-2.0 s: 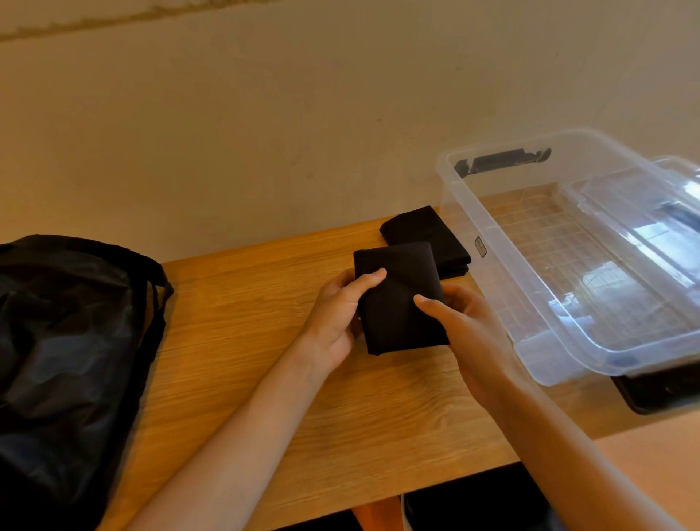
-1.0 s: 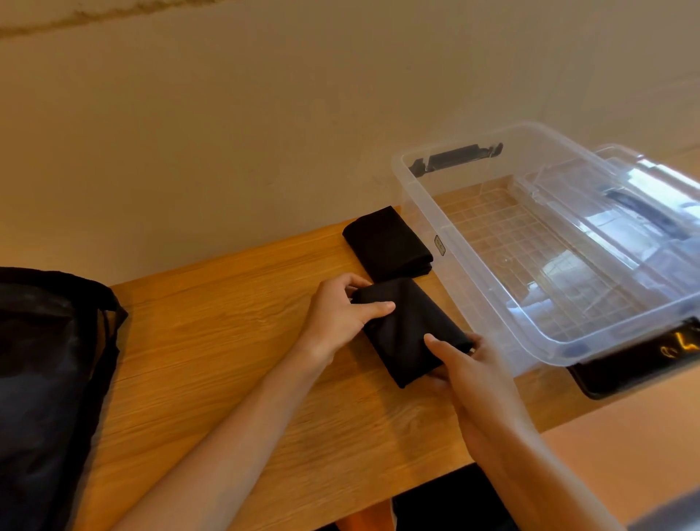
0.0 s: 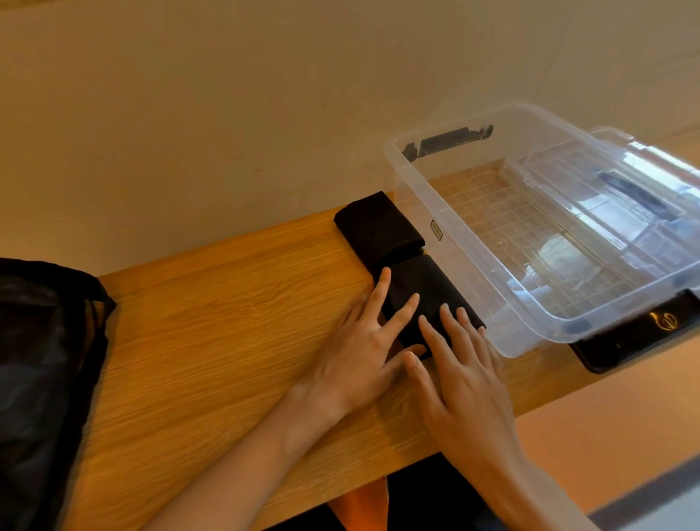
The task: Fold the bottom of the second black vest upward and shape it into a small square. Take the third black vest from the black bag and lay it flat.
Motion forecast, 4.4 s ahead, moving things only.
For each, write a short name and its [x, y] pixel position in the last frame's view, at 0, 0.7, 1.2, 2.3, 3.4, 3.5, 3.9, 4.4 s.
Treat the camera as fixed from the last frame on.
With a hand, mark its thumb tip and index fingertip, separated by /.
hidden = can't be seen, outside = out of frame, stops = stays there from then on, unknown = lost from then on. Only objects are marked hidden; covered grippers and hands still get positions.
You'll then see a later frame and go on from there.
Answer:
black vest: [429, 303] [414, 315] stops
black vest: hidden hidden hidden outside [3, 20] outside [168, 83] [52, 22]
left hand: [420, 346]/[419, 289] [375, 345]/[369, 283] outside outside unknown
right hand: [411, 352]/[419, 311] [367, 337]/[380, 279] [5, 310]/[58, 252] outside unknown

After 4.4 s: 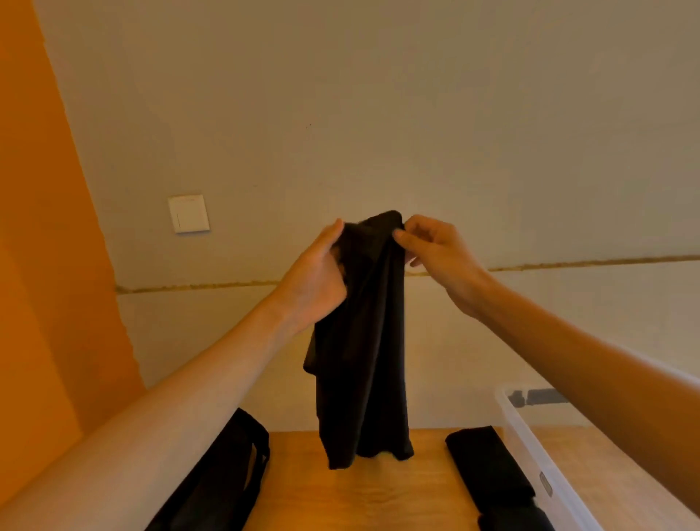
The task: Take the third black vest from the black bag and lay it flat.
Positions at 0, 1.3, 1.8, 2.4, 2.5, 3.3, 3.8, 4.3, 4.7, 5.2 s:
black vest: [363, 339] [328, 360] [308, 390] [343, 401] [334, 387] [380, 398] [369, 400] [347, 383] [348, 366] [310, 342]
left hand: [348, 218]/[371, 230] [290, 233]/[322, 242] [295, 302]/[263, 275] [260, 319]/[256, 313] [240, 298]/[229, 280] [315, 259]/[329, 267] [353, 251]/[353, 246] [314, 246]/[304, 224] [252, 238]/[248, 221] [183, 129]/[177, 108]
right hand: [398, 233]/[397, 248] [362, 316]/[370, 343] [371, 315]/[362, 329] [416, 284]/[413, 280] [425, 278]/[416, 263] [387, 231]/[360, 207] [416, 264]/[416, 278] [373, 391]/[367, 399] [424, 291]/[433, 276] [425, 157]/[422, 152]

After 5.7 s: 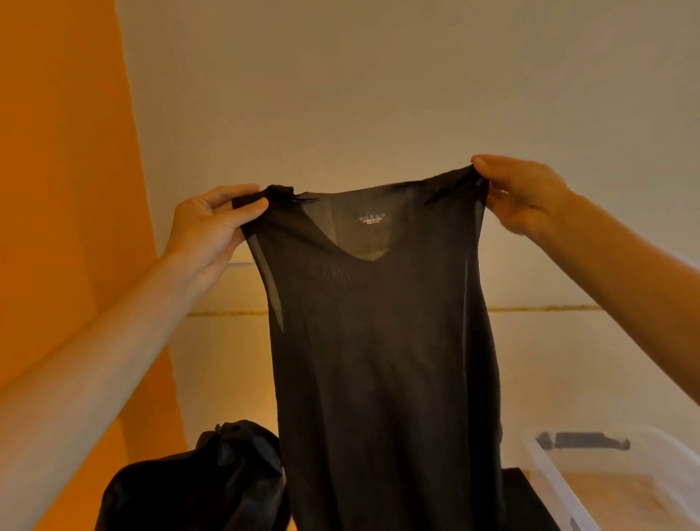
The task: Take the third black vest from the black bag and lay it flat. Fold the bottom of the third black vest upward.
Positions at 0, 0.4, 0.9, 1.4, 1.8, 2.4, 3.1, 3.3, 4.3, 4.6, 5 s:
black vest: [383, 367] [389, 380] [373, 373] [393, 405] [391, 418] [404, 428] outside outside outside outside outside
left hand: [262, 201]/[261, 186] [269, 203]/[268, 205] [246, 196]/[243, 185] [269, 242]/[275, 238] [257, 246]/[254, 236] [216, 166]/[204, 140] [330, 397]/[329, 394] [338, 415]/[337, 412] outside outside outside
right hand: [476, 163]/[473, 158] [480, 166]/[472, 169] [476, 179]/[465, 184] [481, 208]/[464, 210] [495, 210]/[475, 216] [547, 126]/[514, 118] [451, 395]/[442, 393] [449, 417]/[439, 415] outside/[433, 510] outside outside

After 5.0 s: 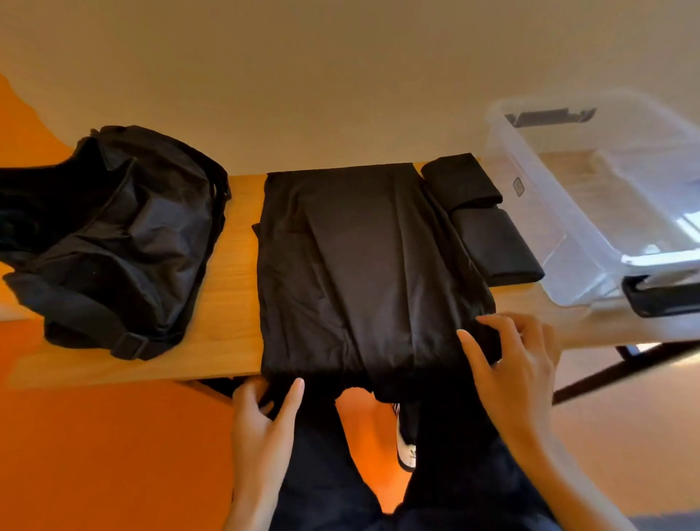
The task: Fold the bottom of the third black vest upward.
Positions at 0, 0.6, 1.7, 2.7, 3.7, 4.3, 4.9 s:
black vest: [366, 279] [348, 318] [359, 361] outside [354, 351] [354, 375] [352, 406]
left hand: [300, 379]/[284, 371] [186, 388]/[192, 397] [214, 455]/[233, 437] outside [208, 485]/[203, 484] outside/[201, 519] outside
right hand: [463, 332]/[484, 322] [531, 366]/[514, 374] [507, 400]/[501, 416] outside [533, 440]/[550, 413] [534, 528]/[518, 480] outside/[545, 509]

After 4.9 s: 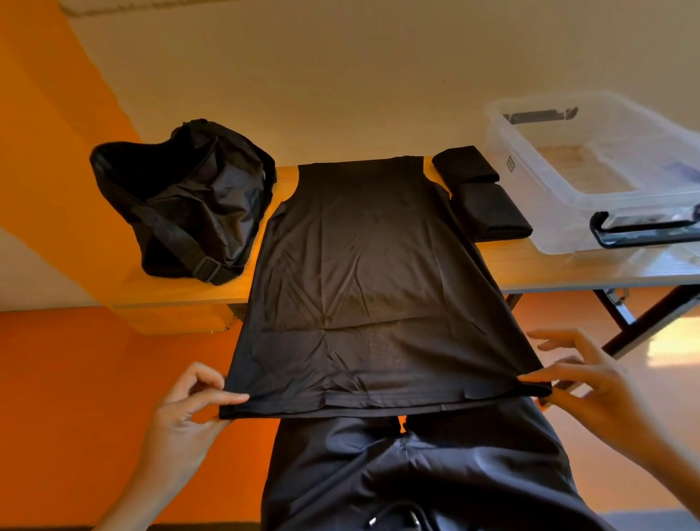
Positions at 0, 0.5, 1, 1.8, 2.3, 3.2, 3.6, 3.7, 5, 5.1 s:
black vest: [374, 285] [367, 259] [358, 269] [360, 235] [363, 231] [364, 232] [361, 232] [361, 239] stops
left hand: [245, 404]/[248, 387] [236, 329]/[239, 322] [205, 327]/[205, 329] [252, 184]/[250, 195] [271, 173]/[262, 177] [336, 250]/[318, 227] [340, 239]/[323, 214] [339, 230]/[322, 205] [317, 235]/[294, 209] [321, 231]/[299, 202]
right hand: [540, 390]/[520, 371] [533, 305]/[534, 300] [514, 308]/[506, 306] [464, 190]/[478, 210] [451, 171]/[458, 176] [400, 232]/[409, 208] [393, 220]/[402, 194] [387, 215]/[399, 190] [395, 221]/[409, 194] [395, 221]/[409, 194]

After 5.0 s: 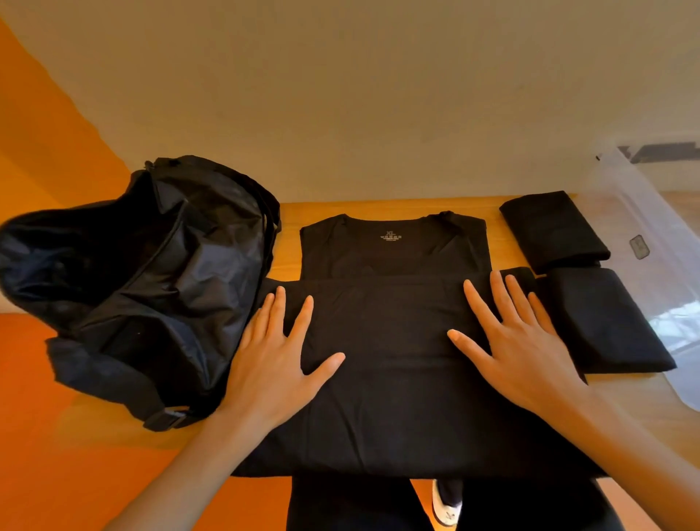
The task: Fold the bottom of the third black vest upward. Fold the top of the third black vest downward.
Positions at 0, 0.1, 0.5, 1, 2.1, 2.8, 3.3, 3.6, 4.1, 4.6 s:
black vest: [399, 350] [400, 350] [397, 347] [395, 344] [402, 346] [403, 341] [408, 360] [408, 363] [404, 366] [403, 361]
left hand: [341, 348]/[307, 289] [347, 339]/[315, 280] [330, 326]/[305, 269] [349, 327]/[325, 274] [325, 210]/[323, 214] [330, 213]/[329, 205] [333, 320]/[336, 315] [332, 337]/[339, 331] [385, 303]/[362, 253] [367, 301]/[349, 253]
right hand: [455, 330]/[473, 275] [454, 327]/[473, 274] [455, 319]/[469, 269] [446, 313]/[465, 261] [442, 198]/[448, 208] [457, 206]/[454, 198] [481, 314]/[478, 304] [490, 329]/[479, 316] [395, 287]/[400, 246] [424, 280]/[442, 240]

